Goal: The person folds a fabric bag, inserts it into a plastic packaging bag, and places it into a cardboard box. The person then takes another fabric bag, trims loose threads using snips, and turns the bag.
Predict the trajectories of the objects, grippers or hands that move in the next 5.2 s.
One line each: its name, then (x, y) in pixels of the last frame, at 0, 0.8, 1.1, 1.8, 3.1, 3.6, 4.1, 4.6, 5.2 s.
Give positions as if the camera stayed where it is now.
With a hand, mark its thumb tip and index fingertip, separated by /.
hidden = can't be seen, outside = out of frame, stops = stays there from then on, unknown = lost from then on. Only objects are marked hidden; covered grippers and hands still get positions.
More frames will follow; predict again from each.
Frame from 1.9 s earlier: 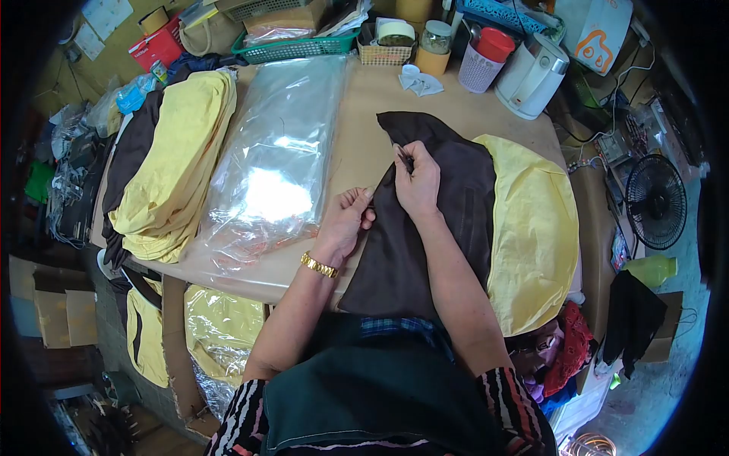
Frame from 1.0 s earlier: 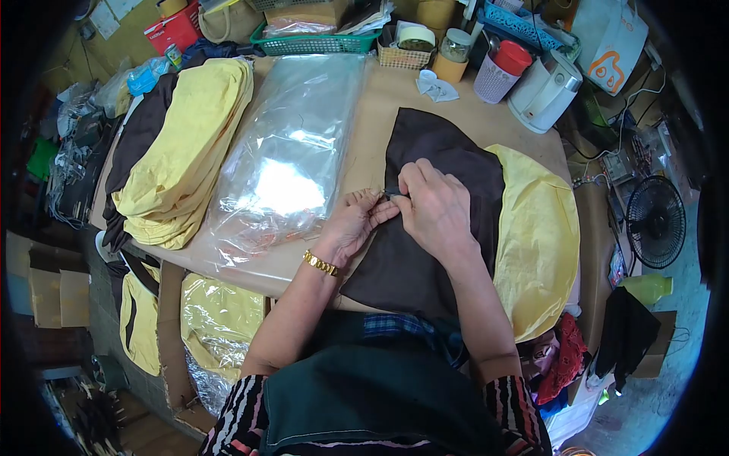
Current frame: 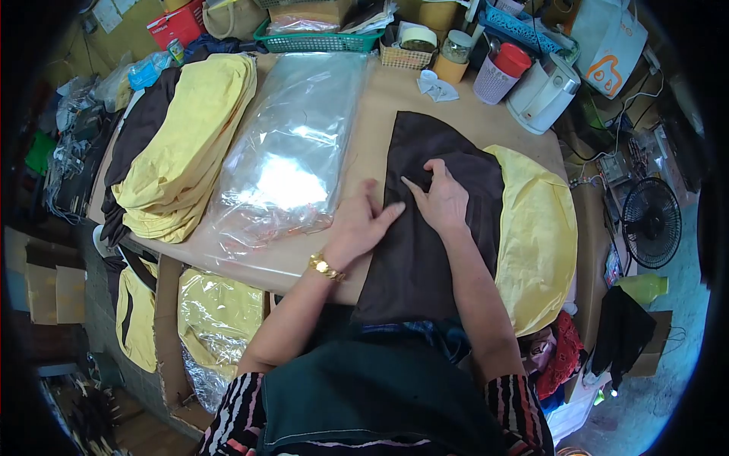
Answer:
yellow fabric bag with dark brown lining: (476, 230) (481, 228) (482, 223) (482, 199) (468, 204) (466, 207) (462, 206) (459, 211) (456, 212)
black thread snips: (426, 182) (441, 168) (440, 166) (445, 135) (417, 185) (401, 226) (401, 227) (376, 260) (375, 262)
left hand: (369, 188)/(370, 196) (387, 230)/(376, 238) (351, 219)/(349, 233) (337, 281)/(337, 263) (339, 256)/(326, 267) (368, 252)/(361, 242) (350, 249)/(353, 257) (346, 250)/(350, 260) (350, 253)/(347, 269)
right hand: (415, 180)/(431, 169) (437, 170)/(444, 166) (436, 163)/(443, 165) (443, 128)/(446, 137) (403, 183)/(419, 180) (388, 218)/(399, 223) (388, 222)/(398, 219) (378, 265)/(387, 257) (380, 270)/(390, 261)

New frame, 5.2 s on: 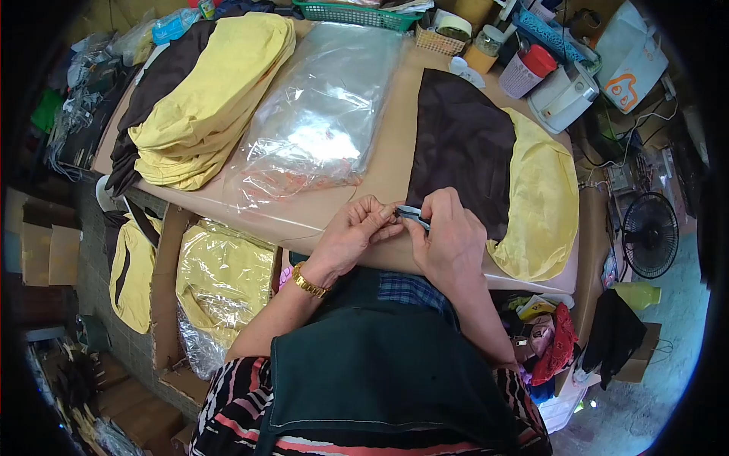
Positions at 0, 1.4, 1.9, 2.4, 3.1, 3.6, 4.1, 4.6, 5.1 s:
black thread snips: (413, 214) (436, 202) (439, 199) (410, 216) (436, 205) (440, 201) (440, 192) (433, 212) (431, 207)
left hand: (386, 206)/(381, 222) (399, 215)/(401, 201) (371, 201)/(387, 207) (378, 201)/(383, 214) (395, 223)/(395, 203) (378, 195)/(391, 202) (402, 217)/(409, 198) (406, 212)/(406, 203) (387, 200)/(396, 198)
right hand: (416, 224)/(430, 213) (413, 193)/(418, 202) (416, 203)/(427, 191) (410, 224)/(423, 214) (410, 195)/(423, 206) (415, 191)/(421, 208) (419, 193)/(414, 203) (416, 204)/(421, 194) (422, 206)/(424, 195)

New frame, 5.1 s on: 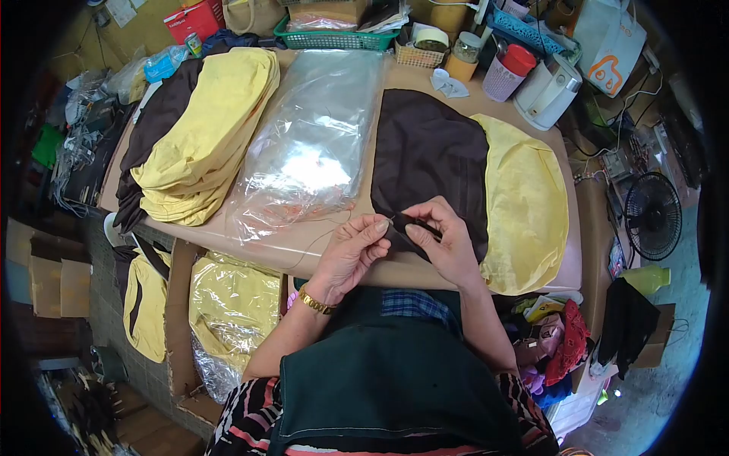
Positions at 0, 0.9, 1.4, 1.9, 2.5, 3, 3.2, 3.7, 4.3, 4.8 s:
yellow fabric bag with dark brown lining: (470, 192) (472, 193) (475, 194) (476, 193) (462, 215) (387, 20) (386, 116) (353, 170) (354, 169) (368, 176)
black thread snips: (419, 225) (440, 208) (439, 209) (438, 208) hidden hidden hidden (516, 149) stops
left hand: (375, 222)/(385, 220) (317, 222)/(335, 226) (382, 285)/(363, 297) (309, 282)/(292, 273) (354, 298)/(368, 277) (266, 317)/(288, 225) (397, 312)/(425, 281) (384, 291)/(399, 280) (379, 200)/(378, 194) (386, 210)/(403, 197)
right hand: (409, 225)/(411, 214) (422, 216)/(439, 194) (438, 211)/(447, 188) (436, 213)/(447, 188) (415, 126)/(427, 112) outside (523, 86)/(515, 83) (475, 159)/(485, 149) (433, 248)/(434, 232) (474, 224)/(477, 195)

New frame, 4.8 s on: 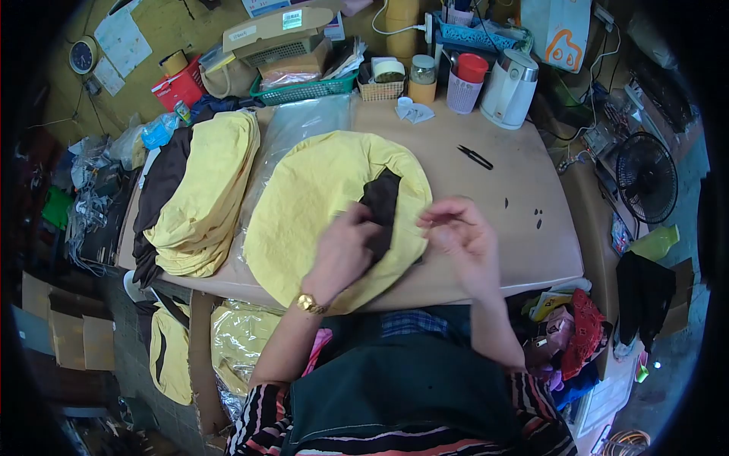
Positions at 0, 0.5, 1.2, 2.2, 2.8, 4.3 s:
yellow fabric bag with dark brown lining: (336, 214) (332, 232) (365, 213) (373, 147) (408, 178) (399, 207)
left hand: (357, 241)/(371, 227) (370, 273)/(377, 258) (366, 244)/(369, 242) (364, 212)/(338, 171) (348, 244)/(328, 199) (367, 245)/(355, 222)
right hand: (424, 238)/(424, 212) (399, 283)/(397, 253) (373, 280)/(378, 255) (411, 163)/(427, 139) (439, 206)/(444, 190) (382, 292)/(386, 260)

